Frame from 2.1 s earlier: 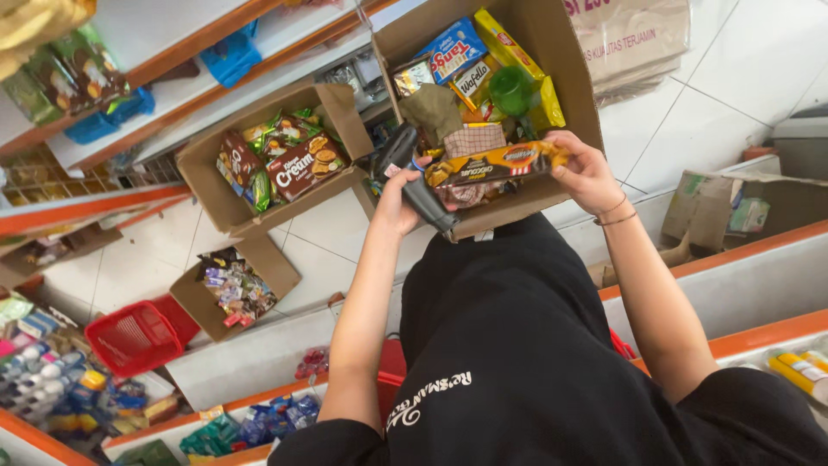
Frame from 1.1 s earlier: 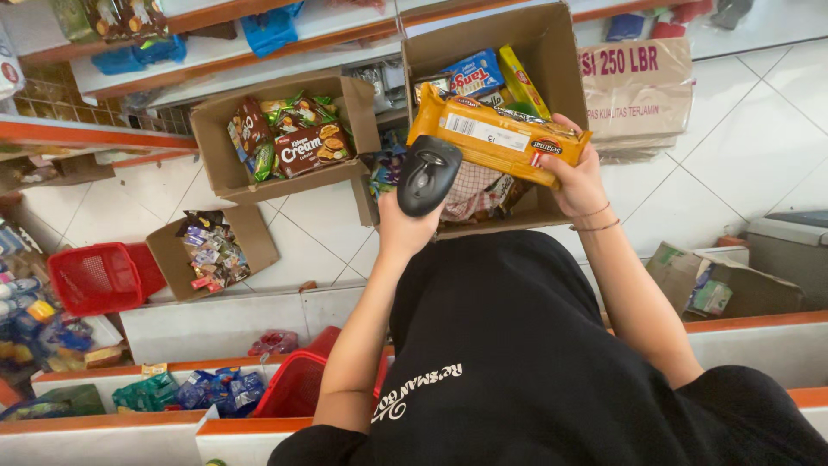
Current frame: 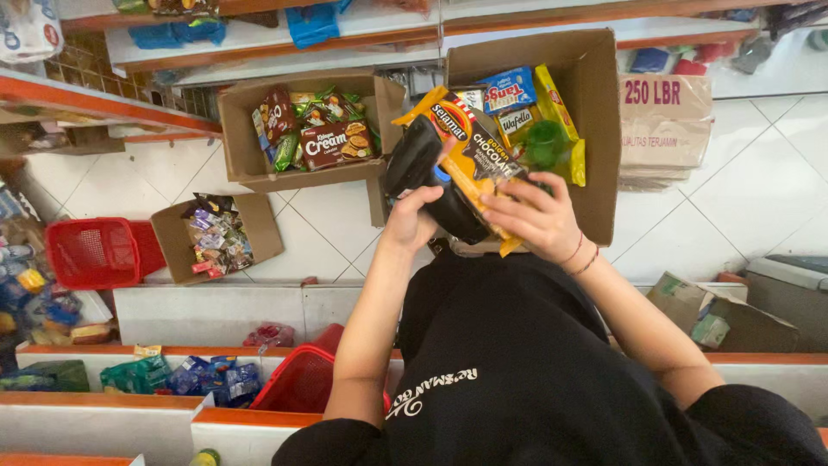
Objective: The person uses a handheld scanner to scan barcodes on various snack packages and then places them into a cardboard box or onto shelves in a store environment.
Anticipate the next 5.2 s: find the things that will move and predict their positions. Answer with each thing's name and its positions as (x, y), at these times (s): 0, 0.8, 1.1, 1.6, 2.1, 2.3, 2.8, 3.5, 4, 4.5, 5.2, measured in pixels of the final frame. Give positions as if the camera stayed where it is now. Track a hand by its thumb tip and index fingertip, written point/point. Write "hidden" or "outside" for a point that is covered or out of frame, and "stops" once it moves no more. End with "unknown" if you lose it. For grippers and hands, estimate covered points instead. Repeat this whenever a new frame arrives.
black handheld barcode scanner: (424, 175) (314, 172) (303, 172) (287, 133) (271, 10) (268, 3) outside (332, 103) (439, 184) (505, 145) (513, 148)
golden Selamat chocolate biscuit pack: (468, 158) (409, 122) (385, 76) (321, 25) outside outside outside outside hidden hidden hidden
yellow Nabati wafer pack: (577, 162) (577, 162) (577, 162) (577, 162) (577, 162) (577, 162) (577, 162) (577, 162) (577, 162) (561, 136) (553, 148)
left hand: (441, 193)/(448, 144) (343, 195)/(320, 129) (327, 193)/(317, 134) (322, 146)/(301, 98) (314, 26)/outside (308, 20)/outside outside (358, 117)/(354, 107) (455, 202)/(454, 200) (521, 158)/(516, 157) (529, 162)/(524, 159)
right hand: (501, 216)/(496, 204) (487, 112)/(487, 98) (462, 39)/(443, 29) (359, 39)/(350, 5) outside outside outside (415, 121)/(415, 106) (551, 187)/(551, 177) (562, 143)/(568, 124) (555, 140)/(552, 131)

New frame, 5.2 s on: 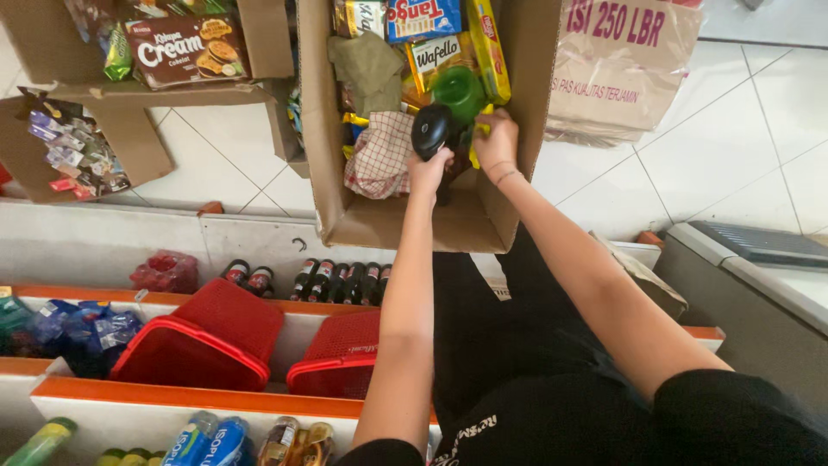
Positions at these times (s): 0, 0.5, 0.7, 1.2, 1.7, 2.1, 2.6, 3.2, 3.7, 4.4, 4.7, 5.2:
black handheld barcode scanner: (431, 131) (410, 174) (399, 202) (546, 269) (643, 288) (650, 295) (647, 293) (622, 329) (549, 299) (462, 235) (407, 191) (474, 101)
yellow Nabati wafer pack: (480, 137) (493, 200) (497, 209) (642, 197) (723, 160) (725, 158) (815, 252) (775, 224) (692, 140) outside (669, 155) outside
left hand: (448, 152)/(443, 146) (418, 205)/(420, 168) (417, 239)/(410, 188) (574, 294)/(529, 255) (671, 306)/(652, 289) (673, 310)/(656, 299) (700, 315)/(673, 251) (681, 335)/(623, 241) (597, 306)/(548, 246) (538, 255)/(456, 138) (455, 258)/(440, 120) (552, 111)/(465, 12)
right hand: (481, 128)/(479, 116) (544, 199)/(534, 186) (576, 207)/(595, 149) (704, 212)/(684, 159) (788, 187)/(764, 128) (792, 184)/(769, 131) (820, 271)/outside outside outside (630, 63)/outside (678, 157)/(562, 126) outside

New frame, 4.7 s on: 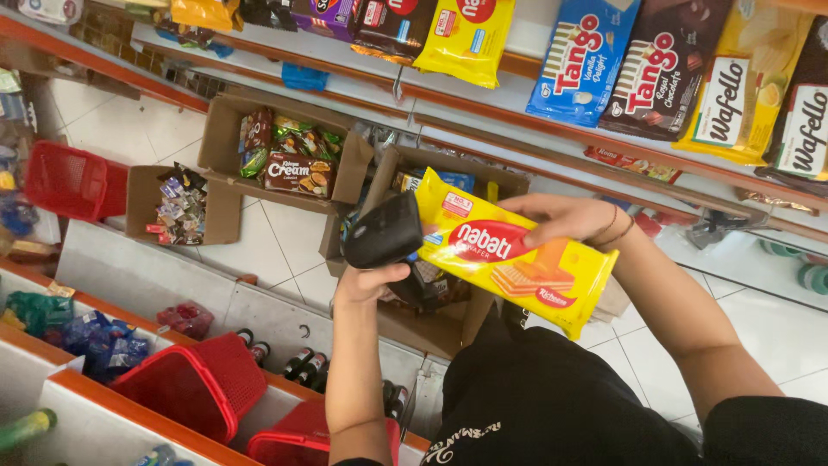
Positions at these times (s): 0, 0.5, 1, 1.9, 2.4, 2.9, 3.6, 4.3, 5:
black handheld barcode scanner: (386, 237) (433, 208) (453, 132) (444, 95) (377, 210) (428, 231) (436, 198) (451, 277) (557, 334)
yellow Nabati wafer pack: (511, 252) (484, 87) (465, 30) (465, 17) hidden hidden hidden hidden hidden
yellow Nabati wafer pack: (487, 214) (487, 214) (487, 214) (487, 214) (487, 214) (471, 203) (461, 209) (525, 311) (615, 324)
left hand: (400, 279)/(411, 210) (469, 222)/(438, 170) (486, 154)/(432, 114) (471, 120)/(448, 94) (401, 222)/(396, 222) (441, 242)/(437, 242) (446, 214)/(436, 202) (462, 295)/(461, 274) (570, 350)/(537, 323)
right hand: (524, 259)/(480, 235) (524, 114)/(524, 72) (485, 112)/(513, 27) (486, 82)/(512, 21) (509, 167)/(515, 137) (453, 215)/(486, 199) (460, 234)/(465, 206) (553, 282)/(528, 270) (705, 351)/(651, 309)

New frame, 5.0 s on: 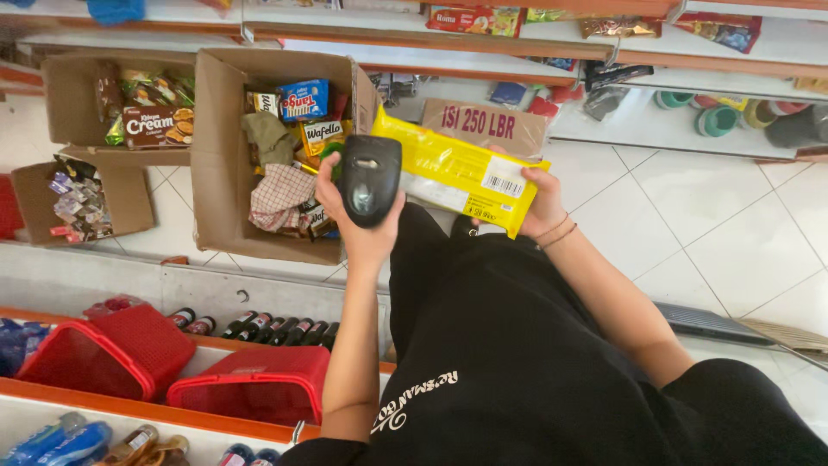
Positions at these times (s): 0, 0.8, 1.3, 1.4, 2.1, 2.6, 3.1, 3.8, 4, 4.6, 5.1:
black handheld barcode scanner: (370, 180) (509, 209) (412, 158) (389, 151) (319, 165) (277, 140) (243, 121) outside outside outside outside
yellow Nabati wafer pack: (455, 172) (498, 133) (476, 130) (458, 136) (350, 57) outside outside outside outside outside outside
left hand: (393, 197)/(340, 169) (517, 232)/(505, 224) (440, 182)/(433, 144) (417, 173)/(407, 133) (352, 164)/(321, 122) (311, 156)/(275, 96) (283, 131)/(256, 86) outside outside outside (177, 0)/outside
right hand: (529, 168)/(486, 148) (565, 147)/(525, 123) (483, 219)/(480, 190) (478, 225)/(465, 200) (440, 138)/(440, 117) outside (246, 19)/outside outside outside outside outside

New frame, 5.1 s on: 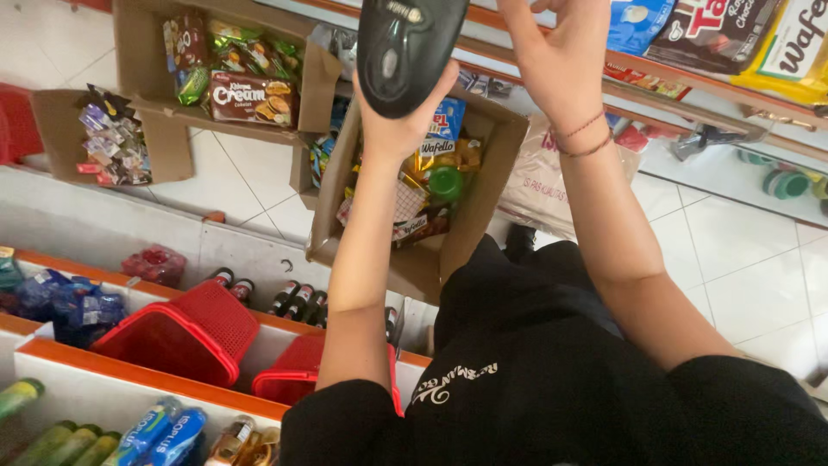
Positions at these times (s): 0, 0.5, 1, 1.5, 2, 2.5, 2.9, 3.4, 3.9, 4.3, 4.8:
black handheld barcode scanner: (408, 52) (385, 186) (391, 151) (387, 170) (413, 191) (578, 284) (578, 269) (667, 327) (705, 321) (704, 320) (688, 305)
blue Tango wafer pack: (442, 119) (442, 119) (422, 127) (430, 129) (479, 184) (623, 272) (690, 278) (754, 287) (748, 292) (745, 300) (733, 311)
left hand: (451, 73)/(434, 53) (404, 194)/(400, 196) (408, 161)/(399, 155) (399, 176)/(396, 162) (417, 203)/(423, 173) (558, 315)/(596, 301) (598, 303)/(601, 270) (670, 349)/(667, 328) (709, 347)/(706, 328) (707, 346)/(704, 327) (696, 341)/(717, 288)
right hand: outside (454, 170)/(455, 144) (436, 138)/(440, 130) (434, 152)/(442, 154) (530, 224)/(535, 217) (680, 254)/(638, 253) (733, 333)/(725, 293) (776, 345)/(784, 311) (767, 351)/(771, 318) (766, 355)/(768, 322) (754, 363)/(789, 358)

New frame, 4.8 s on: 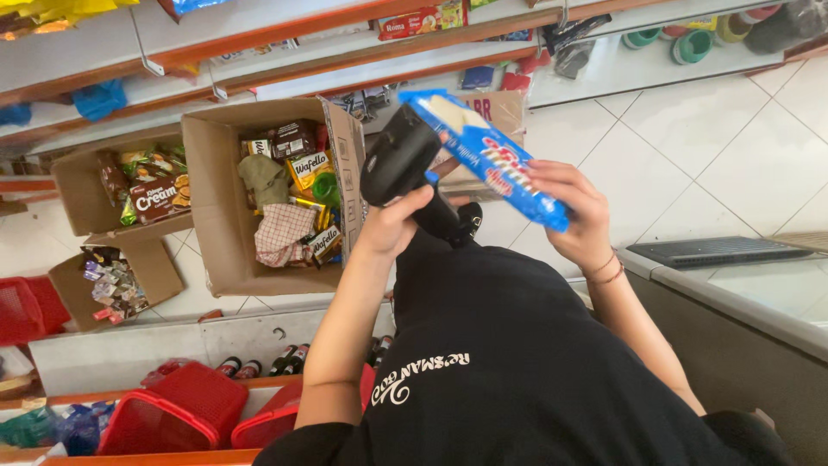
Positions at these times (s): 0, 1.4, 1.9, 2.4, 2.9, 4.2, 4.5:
black handheld barcode scanner: (406, 166) (246, 109) (260, 76) (265, 61) (258, 75) (265, 86) (256, 86)
blue Tango wafer pack: (485, 158) outside outside outside outside outside outside
left hand: (431, 194)/(429, 141) (265, 116)/(261, 81) (280, 81)/(267, 47) (281, 70)/(275, 41) (278, 81)/(264, 48) (292, 99)/(275, 70) (286, 96)/(266, 68)
right hand: (539, 196)/(541, 173) (308, 35)/outside (315, 30)/outside (332, 20)/(337, 12) (322, 22)/(328, 5) outside outside

